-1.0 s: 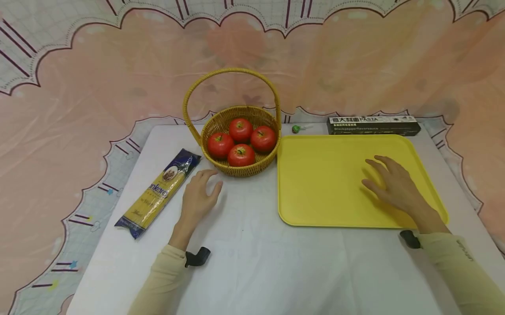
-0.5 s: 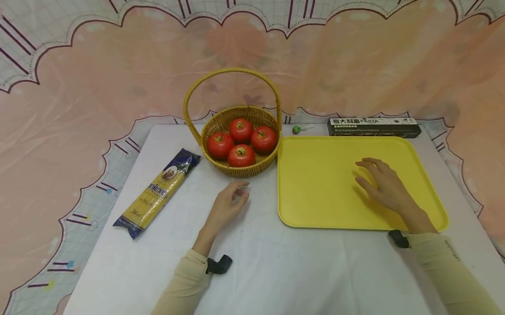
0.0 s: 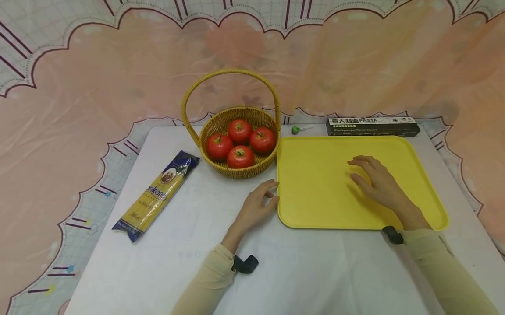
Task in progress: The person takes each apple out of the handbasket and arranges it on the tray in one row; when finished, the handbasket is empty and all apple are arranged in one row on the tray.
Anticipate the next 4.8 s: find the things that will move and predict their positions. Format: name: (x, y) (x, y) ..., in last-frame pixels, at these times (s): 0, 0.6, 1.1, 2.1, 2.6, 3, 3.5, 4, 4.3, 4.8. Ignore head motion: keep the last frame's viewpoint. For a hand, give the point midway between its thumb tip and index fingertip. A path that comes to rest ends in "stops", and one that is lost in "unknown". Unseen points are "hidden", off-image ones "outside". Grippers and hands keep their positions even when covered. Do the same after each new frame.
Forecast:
left hand: (273, 191) (279, 200) stops
right hand: (345, 170) (339, 170) (319, 165) (279, 149) (266, 146) (258, 145) (253, 152) stops

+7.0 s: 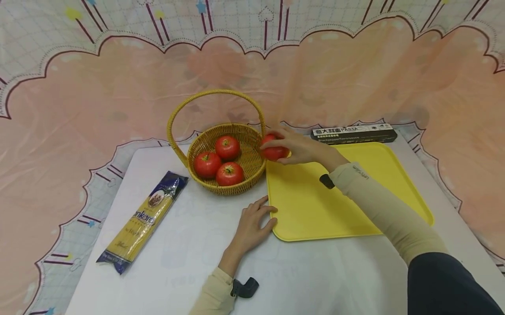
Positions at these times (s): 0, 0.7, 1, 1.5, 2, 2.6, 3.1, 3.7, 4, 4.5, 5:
red apple: (273, 147) (288, 150) (290, 155) stops
right hand: (265, 156) (278, 158) (280, 162) (280, 164) (279, 162) (278, 161) (273, 157) (263, 155) (257, 157) (251, 161) (241, 166)

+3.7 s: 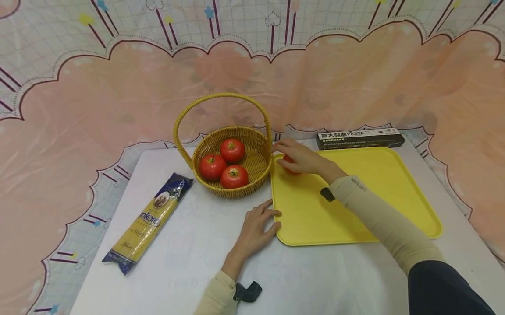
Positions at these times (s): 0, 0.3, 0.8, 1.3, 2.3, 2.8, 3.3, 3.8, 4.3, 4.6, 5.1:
red apple: (234, 178) (234, 178) (234, 178) (234, 178) (233, 177) (232, 178) (232, 178) (234, 177) (239, 170) (243, 168) (251, 165)
left hand: (275, 219) (275, 219) (290, 236) (292, 246) stops
right hand: (268, 158) (262, 159) (256, 163) (246, 169) (224, 184) (221, 186) (221, 186) (223, 182) (229, 172) (233, 169) (243, 166)

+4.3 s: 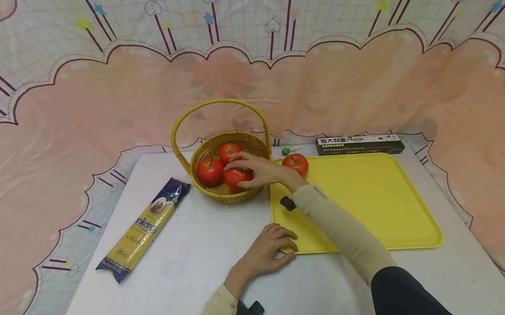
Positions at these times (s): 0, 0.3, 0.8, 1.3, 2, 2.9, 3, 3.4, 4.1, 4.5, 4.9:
red apple: (238, 176) (242, 173) (250, 171) (262, 171) (291, 164) (313, 159) (315, 159) (320, 159) stops
right hand: (227, 178) (232, 175) (242, 172) (257, 172) (288, 165) (310, 158) (312, 158) (315, 157) (315, 157) (312, 158) (310, 160)

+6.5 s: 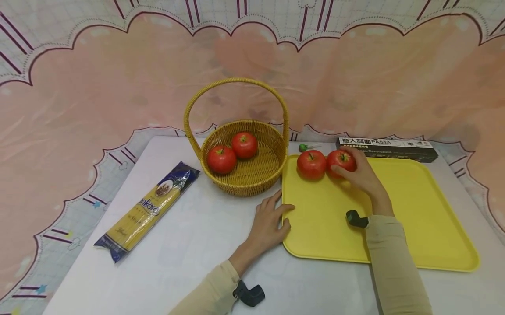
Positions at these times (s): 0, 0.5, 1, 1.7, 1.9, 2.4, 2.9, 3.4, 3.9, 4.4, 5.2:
right hand: (332, 156) (321, 146) (294, 151) (265, 152) (259, 153) (250, 152) (245, 149) (240, 147) (237, 151) (236, 151) (238, 155)

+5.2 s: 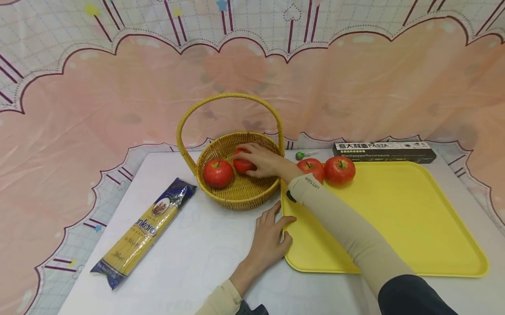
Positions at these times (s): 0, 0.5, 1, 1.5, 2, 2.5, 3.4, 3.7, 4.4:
red apple: (245, 161) (246, 161) (247, 163) (246, 160) (246, 160) (250, 162) (269, 164) (277, 166) (298, 167)
right hand: (234, 166) (234, 167) (234, 167) (232, 163) (233, 163) (238, 165) (260, 164) (269, 166) (290, 166)

